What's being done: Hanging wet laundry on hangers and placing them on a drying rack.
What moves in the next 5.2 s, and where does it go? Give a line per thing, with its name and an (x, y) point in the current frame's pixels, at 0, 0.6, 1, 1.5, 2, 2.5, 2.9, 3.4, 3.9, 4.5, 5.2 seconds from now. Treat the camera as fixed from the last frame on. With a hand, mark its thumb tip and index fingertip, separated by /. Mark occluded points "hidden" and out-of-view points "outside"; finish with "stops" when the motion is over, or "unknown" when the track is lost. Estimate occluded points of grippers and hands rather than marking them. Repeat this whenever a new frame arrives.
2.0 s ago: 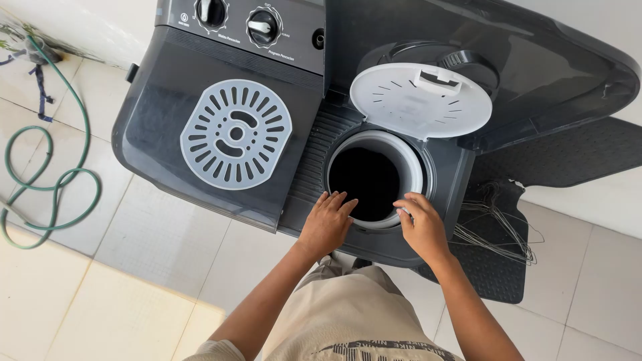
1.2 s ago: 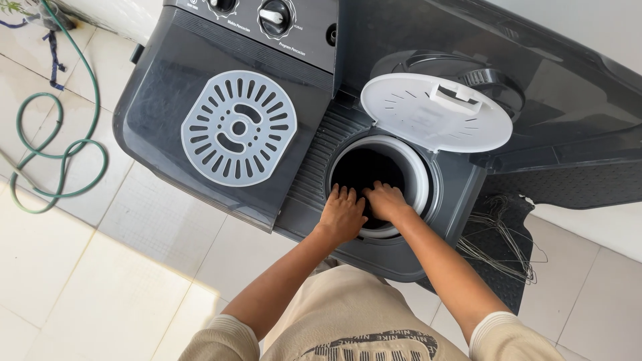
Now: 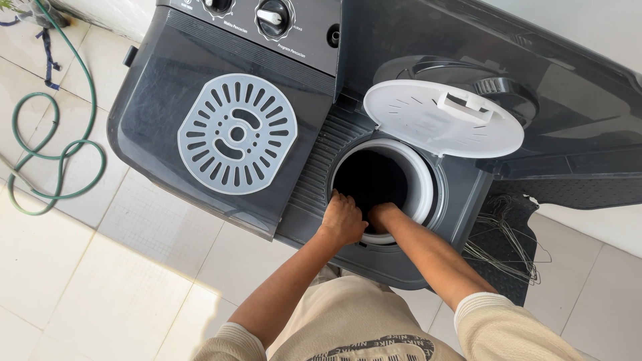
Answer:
black garment: hidden (372, 193) (381, 172) (414, 174) (469, 188) (444, 170) (393, 178) (424, 172) (458, 174) (439, 185) (435, 195)
left hand: (367, 224)/(346, 215) (368, 224)/(348, 217) (370, 212)/(367, 183) (379, 205)/(379, 173) (394, 208)/(388, 179) (372, 187)/(357, 202) (387, 183)/(370, 200) (371, 185)/(374, 177) (393, 220)/(391, 181) (377, 193)/(380, 190) (406, 197)/(412, 198)
right hand: (381, 227)/(379, 227) (386, 198)/(382, 195) (393, 177)/(387, 174) (438, 184)/(433, 177) (498, 204)/(502, 189) (482, 188)/(480, 174) (393, 210)/(416, 176) (433, 188)/(422, 180) (481, 197)/(460, 176) (461, 195)/(446, 194) (406, 232)/(415, 218)

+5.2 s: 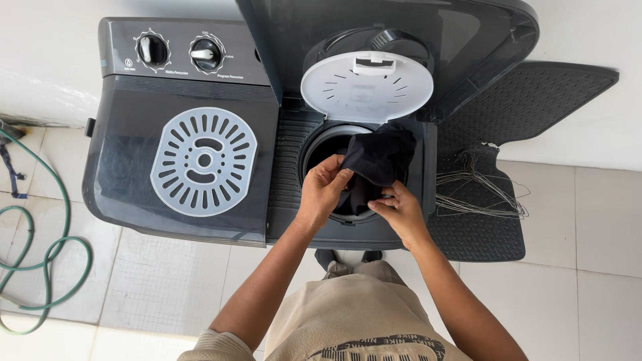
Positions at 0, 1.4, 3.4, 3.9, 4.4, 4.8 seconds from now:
black garment: (378, 160) (453, 181) (573, 261) outside outside outside
left hand: (351, 167)/(358, 167) (401, 224)/(412, 212) (499, 262)/(503, 234) (533, 339)/(519, 329) outside outside
right hand: (369, 202)/(374, 189) (574, 188)/(565, 191) outside unknown

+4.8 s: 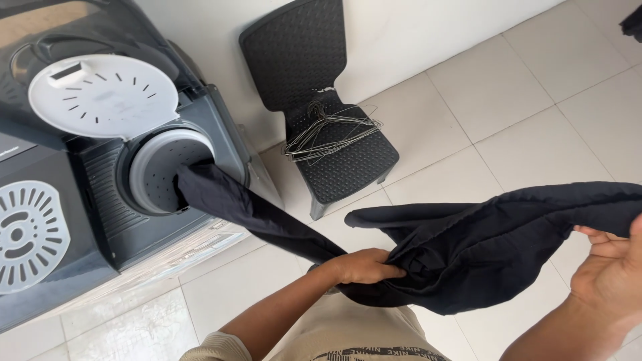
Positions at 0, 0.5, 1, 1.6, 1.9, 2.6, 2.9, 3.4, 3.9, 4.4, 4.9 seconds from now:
black garment: (461, 251) (468, 212) (579, 185) (516, 160) (493, 173) (484, 163) (484, 152) (460, 138) (476, 140) (481, 157) (509, 151)
left hand: (404, 273)/(392, 278) (391, 225)/(397, 218) (472, 194)/(461, 198) (432, 149)/(446, 128) (423, 170)/(420, 156) (446, 183)/(437, 176) (409, 122)/(406, 120) (412, 80)/(412, 73) (431, 81)/(433, 76) (425, 109)/(433, 118) (446, 143)/(445, 134)
right hand: (636, 240)/(606, 252) outside/(633, 186) outside (588, 155)/(596, 137) (572, 139)/(563, 124) (529, 116)/(527, 102) (559, 131)/(554, 110) (567, 152)/(555, 142) (544, 150)/(539, 145) (548, 153)/(543, 148) (629, 135)/(624, 134)

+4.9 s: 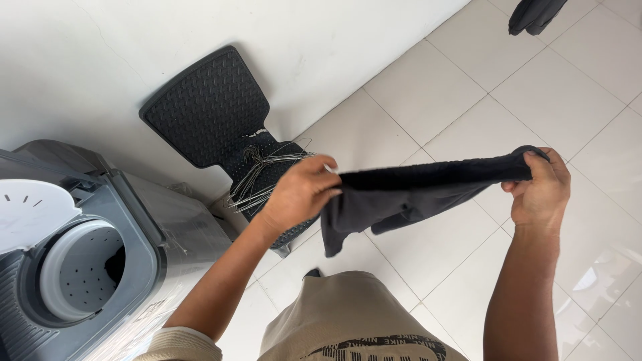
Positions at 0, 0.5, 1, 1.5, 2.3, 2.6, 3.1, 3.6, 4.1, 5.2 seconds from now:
black garment: (411, 195) (409, 186) (419, 219) (416, 251) (326, 216) (281, 208) (241, 184) (227, 187) (234, 202) (242, 198)
wire hanger: hidden hidden hidden hidden hidden hidden hidden (266, 149) (275, 158) (264, 147)
left hand: (342, 199)/(339, 190) (333, 180)/(329, 174) (354, 217)/(356, 209) (402, 256)/(401, 216) (313, 227)/(313, 225) (267, 214)/(264, 211) (233, 202)/(230, 195) (224, 201)/(225, 201) (229, 218)/(226, 217) (237, 215)/(236, 213)
right hand: (531, 157)/(526, 156) (537, 162)/(533, 147) (499, 188)/(491, 173) (425, 219)/(415, 209) (337, 178)/(327, 172) (295, 172)/(286, 166) (266, 146)/(267, 152) (266, 154)/(265, 151) (272, 161)/(265, 156) (287, 162)/(286, 162)

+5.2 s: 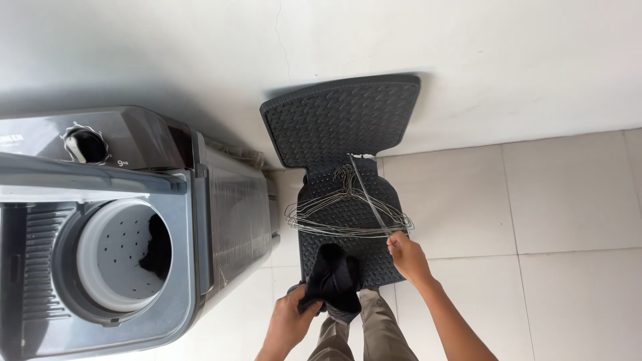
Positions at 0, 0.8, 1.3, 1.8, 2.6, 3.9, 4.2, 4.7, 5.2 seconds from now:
black garment: (332, 281) (395, 346) outside outside outside outside outside outside outside
wire hanger: (375, 209) (396, 303) (522, 353) outside outside outside outside outside outside
left hand: (318, 302)/(317, 294) (377, 352)/(372, 340) outside/(432, 359) outside outside outside outside outside outside
right hand: (392, 245)/(390, 243) (403, 320)/(404, 325) outside outside outside outside outside outside outside

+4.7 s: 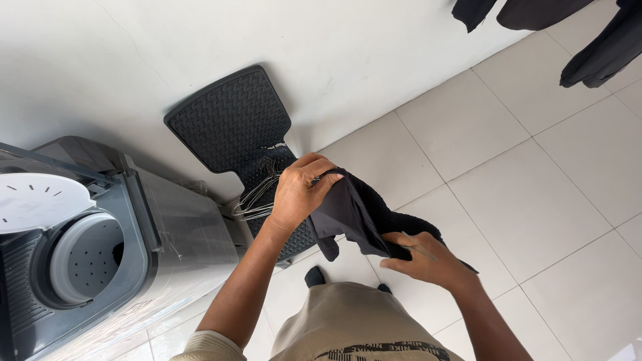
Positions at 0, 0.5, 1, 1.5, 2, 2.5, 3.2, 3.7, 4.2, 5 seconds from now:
black garment: (366, 219) (373, 250) (392, 239) (389, 215) (399, 218) (401, 224) (405, 225) (401, 218) (398, 221) (397, 209)
wire hanger: (419, 246) (426, 240) (427, 211) (424, 198) (403, 178) (393, 178) (413, 191) (399, 168) (385, 179) (378, 177)
left hand: (342, 176)/(336, 172) (346, 205)/(344, 196) (369, 227)/(365, 220) (359, 217)/(356, 211) (348, 209)/(344, 203) (336, 208)/(333, 200) (347, 212)/(344, 202) (347, 194)/(343, 185) (354, 197)/(360, 184) (338, 205)/(345, 193)
right hand: (383, 264)/(387, 241) (402, 247)/(399, 241) (416, 226)/(417, 221) (446, 197)/(444, 192) (461, 186)/(456, 187) (485, 205)/(476, 211) (462, 211)/(458, 220) (457, 200)/(459, 208) (440, 201)/(445, 214) (443, 140)/(443, 142)

